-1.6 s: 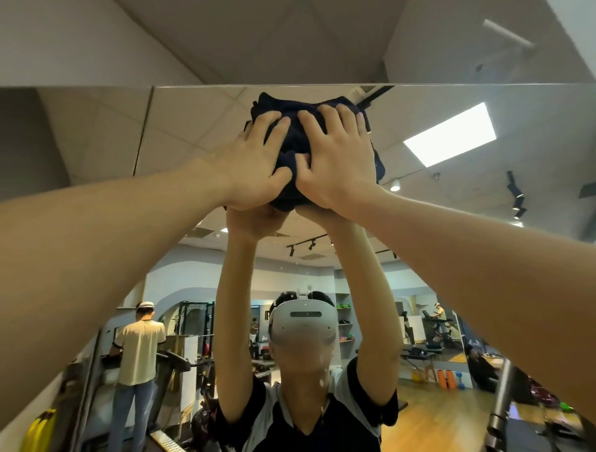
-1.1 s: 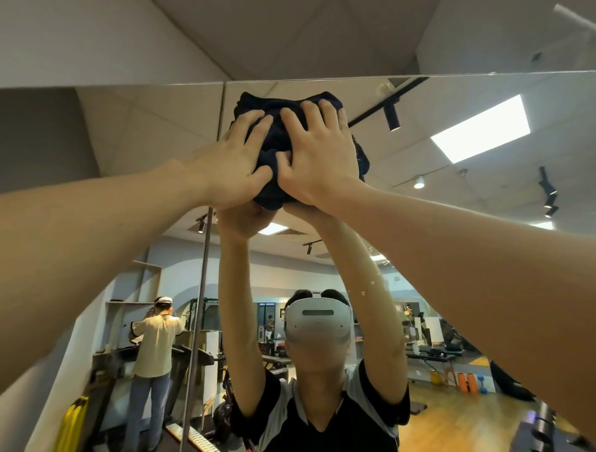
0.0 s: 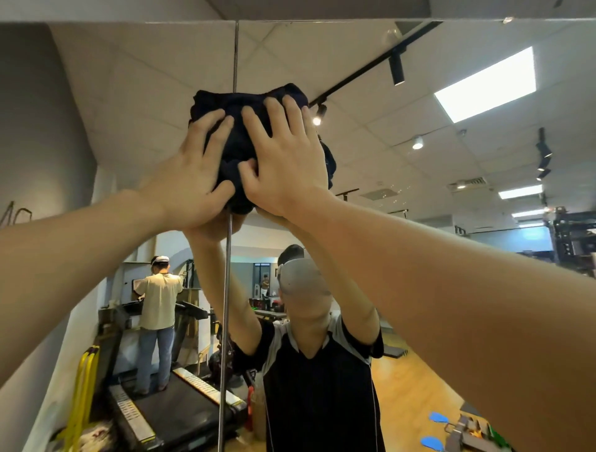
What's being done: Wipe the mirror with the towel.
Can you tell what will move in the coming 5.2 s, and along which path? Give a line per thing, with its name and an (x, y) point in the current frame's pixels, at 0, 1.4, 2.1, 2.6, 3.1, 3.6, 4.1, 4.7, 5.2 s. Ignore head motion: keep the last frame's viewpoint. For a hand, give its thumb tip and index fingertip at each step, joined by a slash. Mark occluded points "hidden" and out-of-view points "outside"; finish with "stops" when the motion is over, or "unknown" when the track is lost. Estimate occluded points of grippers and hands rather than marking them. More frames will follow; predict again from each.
dark navy towel: (253, 144) (427, 129) (412, 208) (562, 153) (516, 146) outside outside outside outside
left hand: (232, 179)/(227, 117) (418, 162)/(410, 97) (416, 269)/(404, 189) (584, 193)/(559, 125) (523, 191)/(492, 134) outside outside outside outside
right hand: (247, 159)/(255, 112) (437, 140)/(438, 95) (428, 236)/(419, 185) (578, 175)/(563, 133) (518, 171)/(511, 126) outside outside outside outside

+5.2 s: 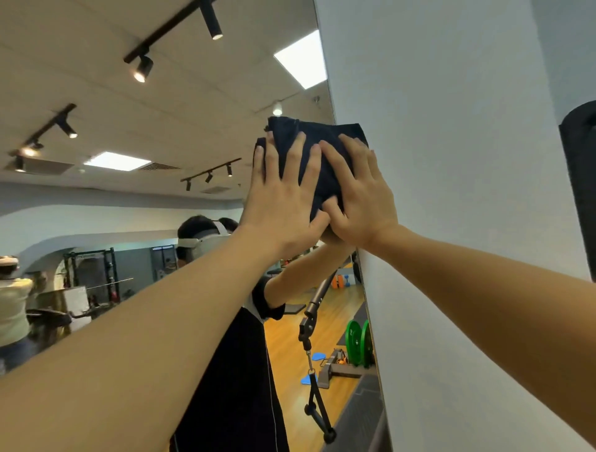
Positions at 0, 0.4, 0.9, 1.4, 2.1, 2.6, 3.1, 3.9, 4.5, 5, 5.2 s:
dark navy towel: (314, 170) (292, 174) (162, 181) outside outside outside outside outside (88, 296) (242, 213) (279, 202)
left hand: (329, 203)/(312, 145) (296, 210)/(284, 146) (148, 227)/(140, 152) outside outside outside outside outside (114, 358)/(72, 275) (257, 259)/(237, 189) (298, 242)/(279, 177)
right hand: (327, 196)/(328, 147) (298, 200)/(301, 146) (158, 213)/(167, 148) outside outside outside outside outside (125, 318)/(107, 261) (267, 232)/(261, 187) (304, 221)/(299, 177)

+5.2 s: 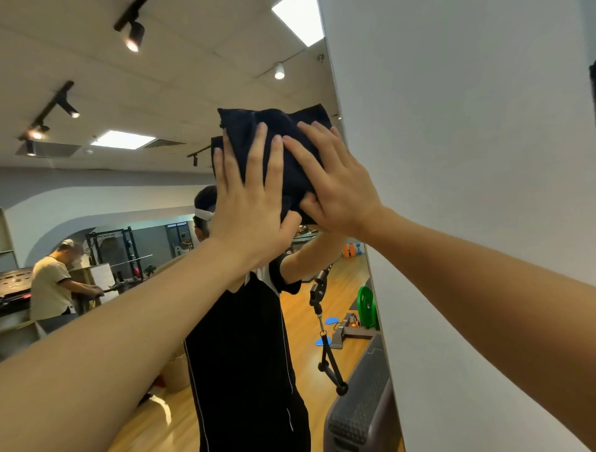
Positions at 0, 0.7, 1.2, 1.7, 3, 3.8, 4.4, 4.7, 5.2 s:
dark navy towel: (276, 165) (337, 238) (168, 96) outside (325, 202) (314, 286) (102, 345) outside outside
left hand: (296, 205)/(273, 138) (330, 272)/(329, 215) (150, 132)/(144, 47) outside (335, 246)/(315, 185) (299, 320)/(294, 264) (72, 408)/(63, 329) outside outside
right hand: (302, 183)/(295, 138) (342, 260)/(348, 214) (158, 119)/(178, 65) outside (339, 223)/(335, 179) (314, 321)/(316, 260) (97, 396)/(94, 317) outside outside

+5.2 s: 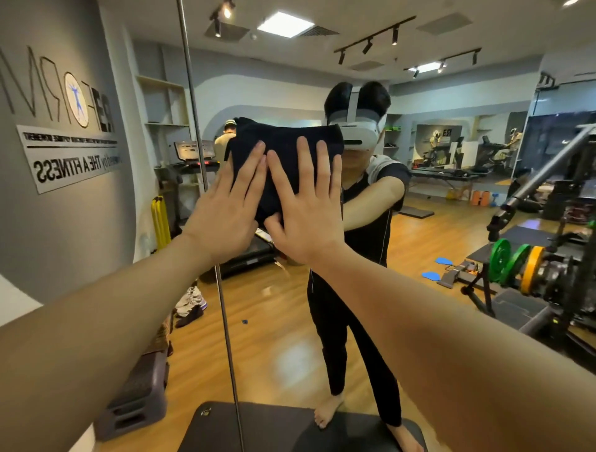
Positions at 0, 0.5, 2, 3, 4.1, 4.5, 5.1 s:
dark navy towel: (279, 172) (239, 211) (259, 91) (491, 322) (480, 73) outside outside
left hand: (254, 212)/(259, 154) (226, 257)/(219, 205) (248, 127)/(233, 71) (488, 364)/(478, 311) (483, 132)/(470, 61) outside outside
right hand: (275, 210)/(280, 153) (241, 250)/(238, 202) (259, 128)/(254, 69) (512, 351)/(506, 319) (500, 109)/(495, 59) outside outside

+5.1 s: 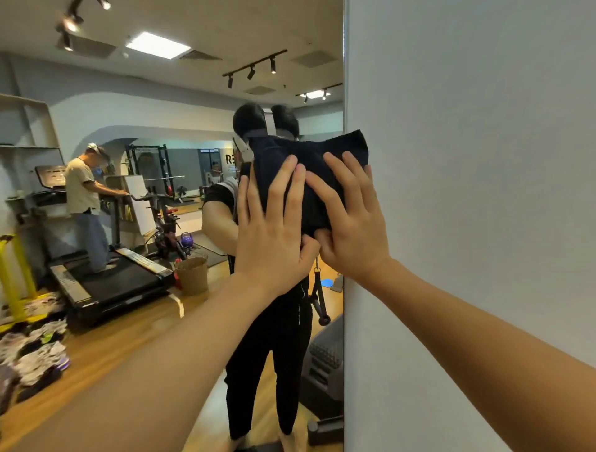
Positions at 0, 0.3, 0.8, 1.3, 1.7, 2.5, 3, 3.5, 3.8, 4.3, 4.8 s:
dark navy towel: (307, 185) (306, 280) (247, 298) (110, 311) outside outside outside outside outside (60, 409) (124, 350)
left hand: (303, 240)/(295, 174) (297, 324)/(295, 269) (217, 341)/(221, 285) (93, 356)/(75, 301) outside outside outside outside outside (69, 448)/(49, 396) (108, 390)/(96, 330)
right hand: (317, 223)/(315, 176) (309, 305)/(308, 270) (246, 333)/(239, 285) (114, 349)/(100, 299) outside outside outside outside outside (86, 428)/(68, 394) (123, 374)/(116, 333)

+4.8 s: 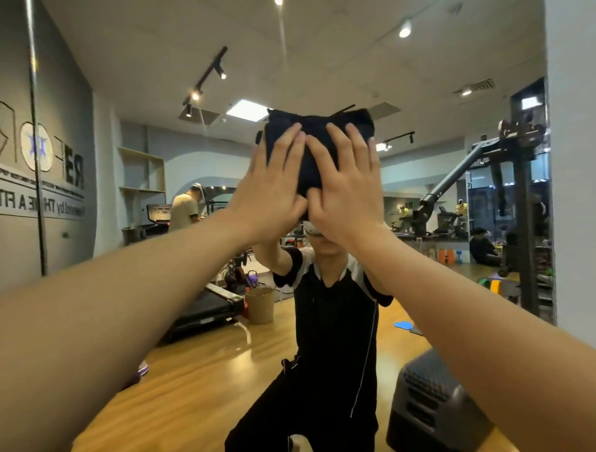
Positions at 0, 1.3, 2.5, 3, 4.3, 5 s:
dark navy towel: (317, 158) (515, 193) (206, 201) (90, 235) (53, 256) (188, 359)
left hand: (298, 197)/(290, 143) (510, 237)/(502, 177) (182, 235)/(190, 181) (70, 276)/(71, 220) (37, 294)/(33, 242) (189, 402)/(185, 343)
right hand: (310, 188)/(312, 140) (522, 230)/(525, 176) (193, 231)/(206, 180) (77, 271)/(83, 220) (64, 282)/(49, 239) (203, 376)/(196, 344)

